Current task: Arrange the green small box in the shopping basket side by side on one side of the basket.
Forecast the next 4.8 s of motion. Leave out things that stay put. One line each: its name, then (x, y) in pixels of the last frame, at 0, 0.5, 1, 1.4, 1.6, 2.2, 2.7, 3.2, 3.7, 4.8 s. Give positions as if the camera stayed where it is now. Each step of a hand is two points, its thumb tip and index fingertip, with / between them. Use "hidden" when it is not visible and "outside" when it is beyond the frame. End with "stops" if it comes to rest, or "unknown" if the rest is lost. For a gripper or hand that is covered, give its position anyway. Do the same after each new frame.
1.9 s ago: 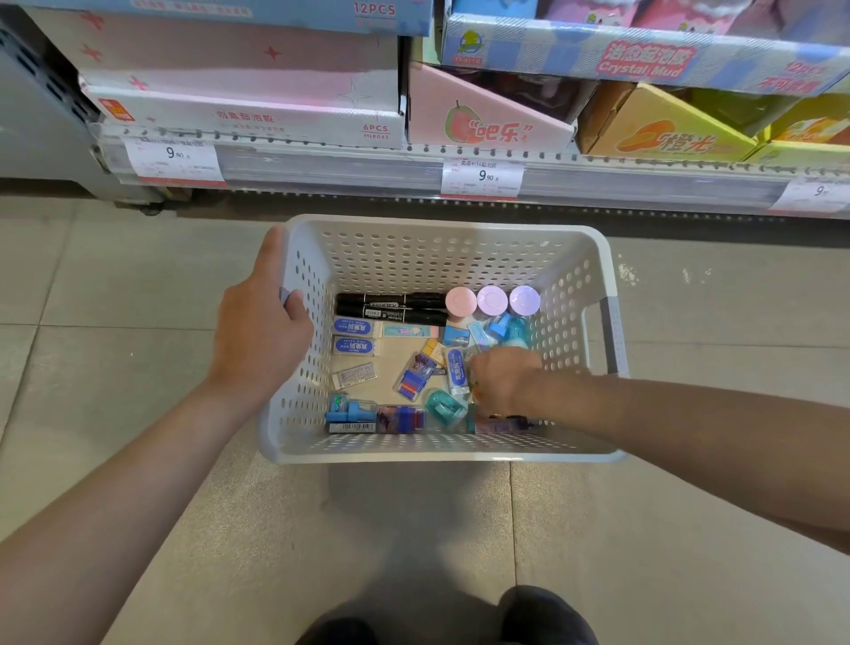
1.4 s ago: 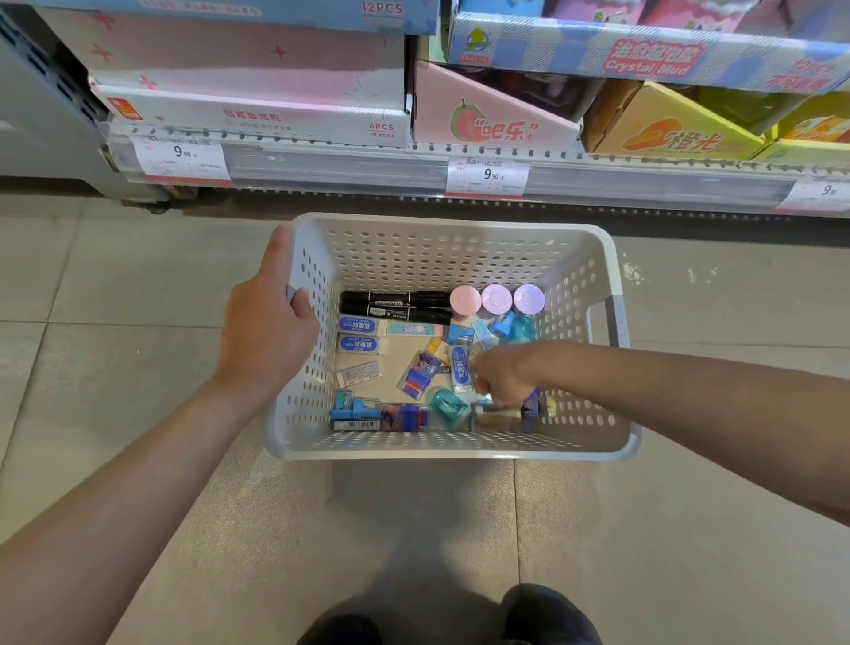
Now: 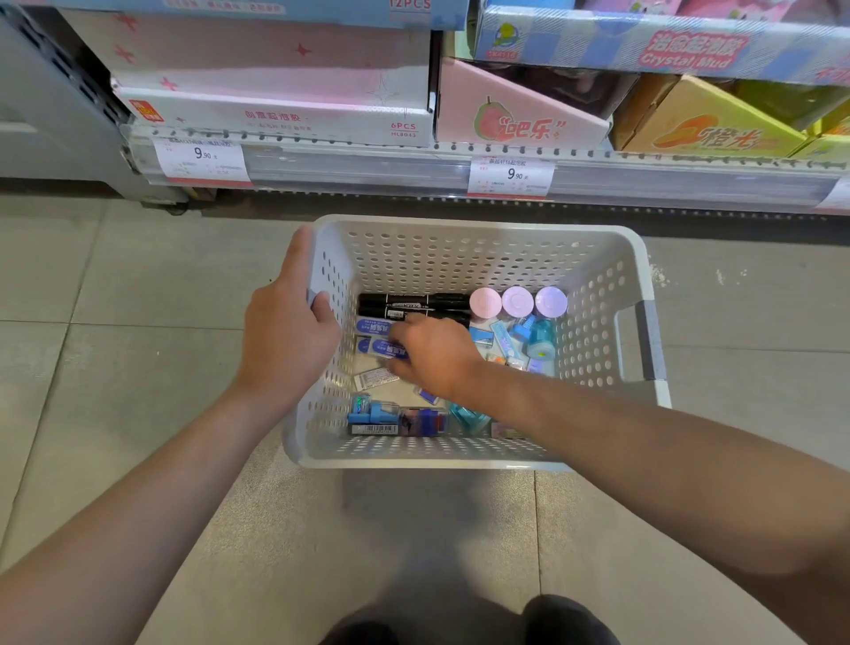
small green and black box: (376, 378) (376, 378) (381, 370) (386, 364) (389, 364) (380, 362) stops
right hand: (384, 352)/(395, 335) (378, 346)/(388, 323) (377, 368)/(352, 361) (393, 368)/(390, 356) (403, 378)/(394, 349) (390, 363)/(388, 345) (371, 370)/(386, 354) (389, 353)/(391, 309) (392, 350)/(385, 310) (518, 397)/(503, 389)

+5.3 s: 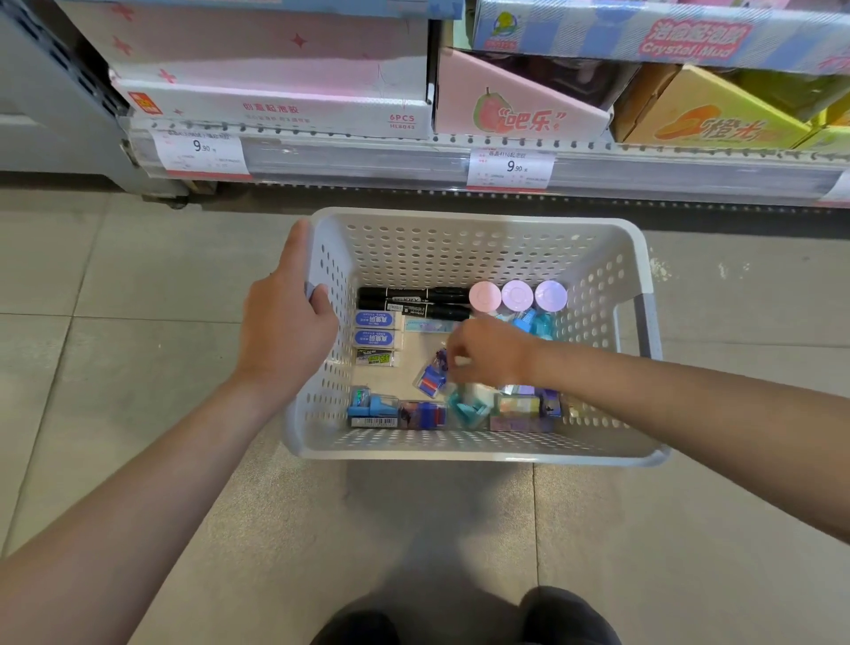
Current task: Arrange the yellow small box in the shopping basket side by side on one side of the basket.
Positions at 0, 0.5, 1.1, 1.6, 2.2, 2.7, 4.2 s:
small green and black box: (512, 365) (512, 365) hidden hidden hidden (379, 358) (372, 354)
right hand: (450, 373)/(457, 370) (399, 374)/(400, 378) (413, 367)/(413, 372) (518, 352)/(499, 346) (497, 338)/(493, 331) (400, 363)/(402, 361) (377, 409)/(377, 414)

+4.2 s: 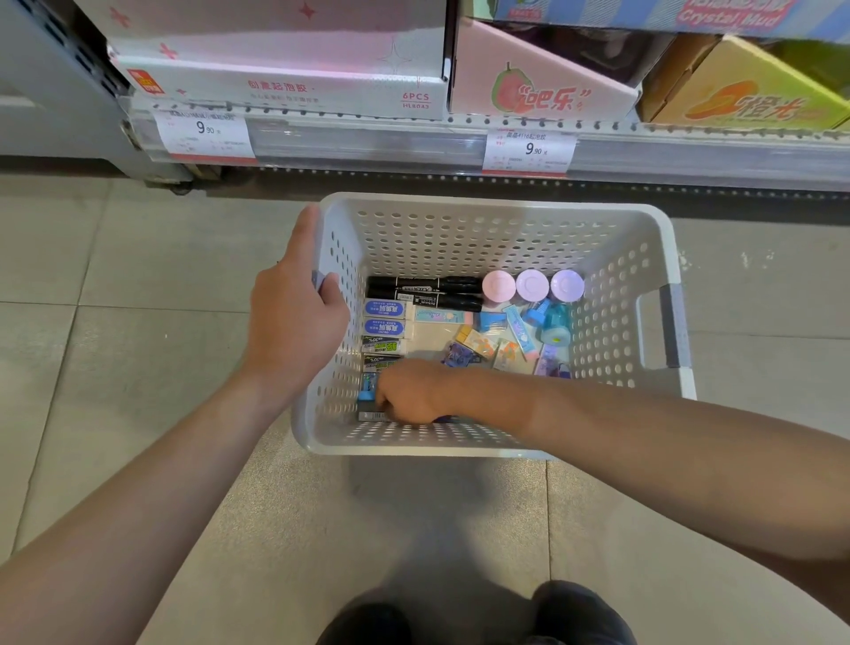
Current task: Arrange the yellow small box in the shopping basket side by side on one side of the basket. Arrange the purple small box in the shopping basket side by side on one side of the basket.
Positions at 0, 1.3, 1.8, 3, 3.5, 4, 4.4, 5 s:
small green and black box: (379, 414) (404, 363) (383, 361) stops
small yellow box: (475, 340) (475, 340) (475, 340) (475, 340) hidden hidden hidden (387, 386)
small blue cube: (368, 387) (368, 387) (368, 387) (418, 414) (453, 406) stops
right hand: (387, 401)/(387, 406) (409, 352)/(408, 353) (408, 362)/(409, 375) (427, 398)/(407, 392) (474, 354)/(450, 344) (479, 334)/(434, 324) (486, 320)/(468, 325) (404, 380)/(421, 348)

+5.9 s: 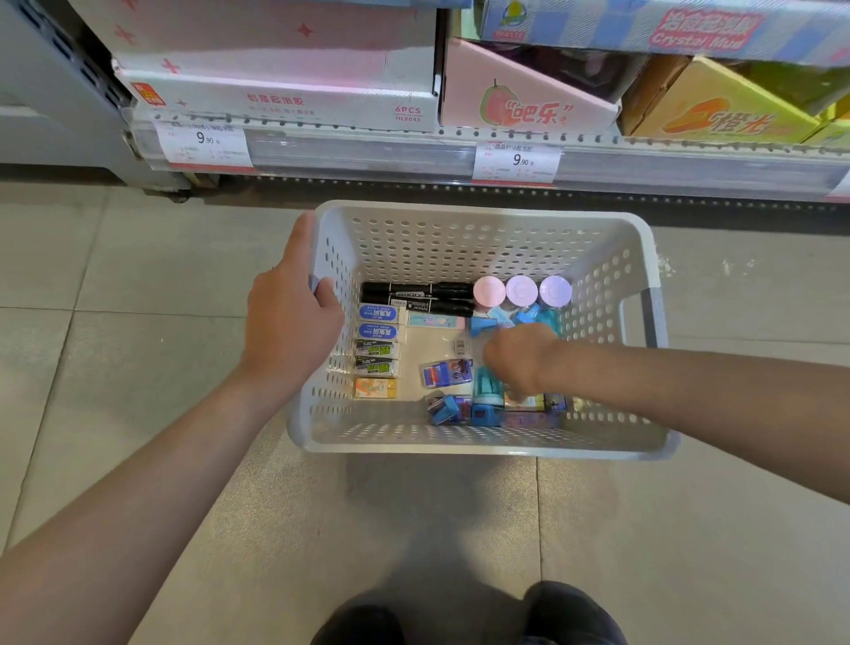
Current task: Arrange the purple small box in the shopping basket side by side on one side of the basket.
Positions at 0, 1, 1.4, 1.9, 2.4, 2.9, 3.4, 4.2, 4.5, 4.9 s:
small yellow box: (525, 402) (420, 362) (392, 408) (372, 409) stops
small yellow box: (509, 358) (509, 358) (509, 358) (509, 358) (502, 358) (495, 358) (489, 359) (386, 389) (377, 387) (373, 387)
right hand: (514, 386)/(503, 367) (419, 363)/(423, 368) (386, 399)/(399, 378) (400, 408)/(399, 407) (438, 370)/(438, 381) (512, 358)/(507, 352) (487, 372)/(501, 363) (398, 390)/(397, 378) (391, 393)/(397, 380) (382, 382)/(396, 384)

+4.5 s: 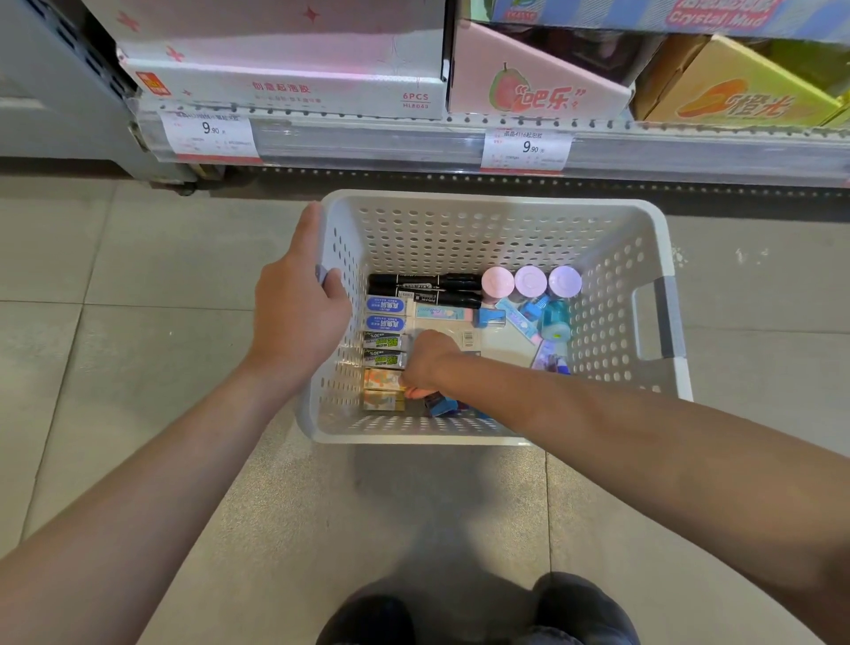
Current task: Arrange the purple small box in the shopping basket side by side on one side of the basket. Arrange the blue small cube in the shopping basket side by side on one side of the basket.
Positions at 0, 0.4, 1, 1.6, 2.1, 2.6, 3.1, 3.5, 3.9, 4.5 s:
small yellow box: hidden hidden hidden hidden (468, 349) (435, 356) (395, 379) (383, 400) stops
right hand: (399, 385)/(405, 372) (390, 374)/(405, 376) (559, 400)/(548, 404) (565, 377)/(542, 360) (477, 350)/(450, 353) (418, 351)/(419, 359) (383, 371)/(394, 377) (394, 396)/(396, 368) (393, 388)/(400, 364) (439, 373)/(444, 347)

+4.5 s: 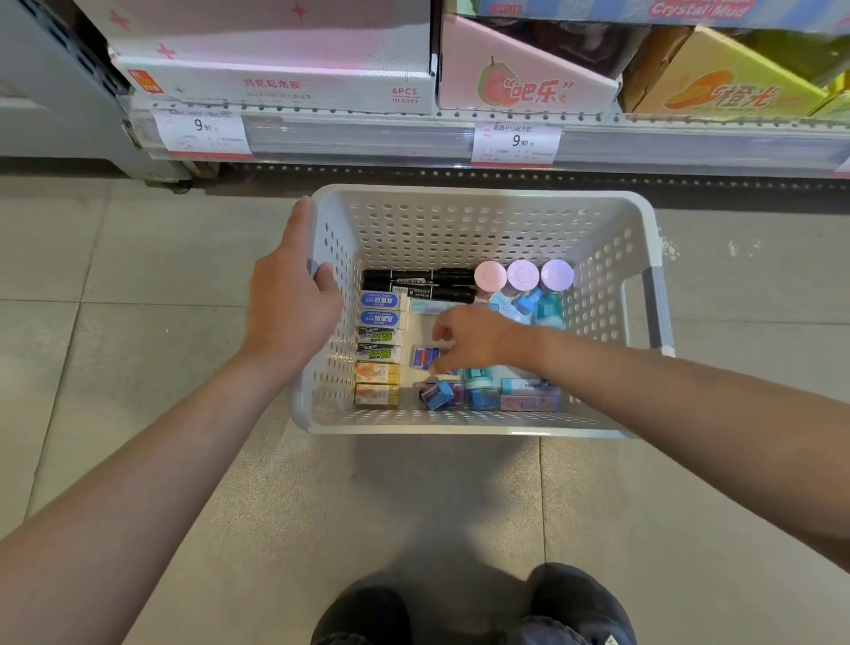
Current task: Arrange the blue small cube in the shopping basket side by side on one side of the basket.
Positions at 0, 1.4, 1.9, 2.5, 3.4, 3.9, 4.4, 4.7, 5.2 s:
small purple box: (444, 395) (444, 395) hidden hidden (465, 401) (468, 356) (432, 394) (419, 396) (425, 396)
right hand: (432, 367)/(438, 341) (439, 349)/(445, 337) (420, 392)/(460, 389) (432, 400)/(448, 409) (470, 406)/(468, 403) (465, 341)/(456, 371) (433, 398)/(437, 391) (424, 392)/(423, 381) (443, 341)/(434, 330)

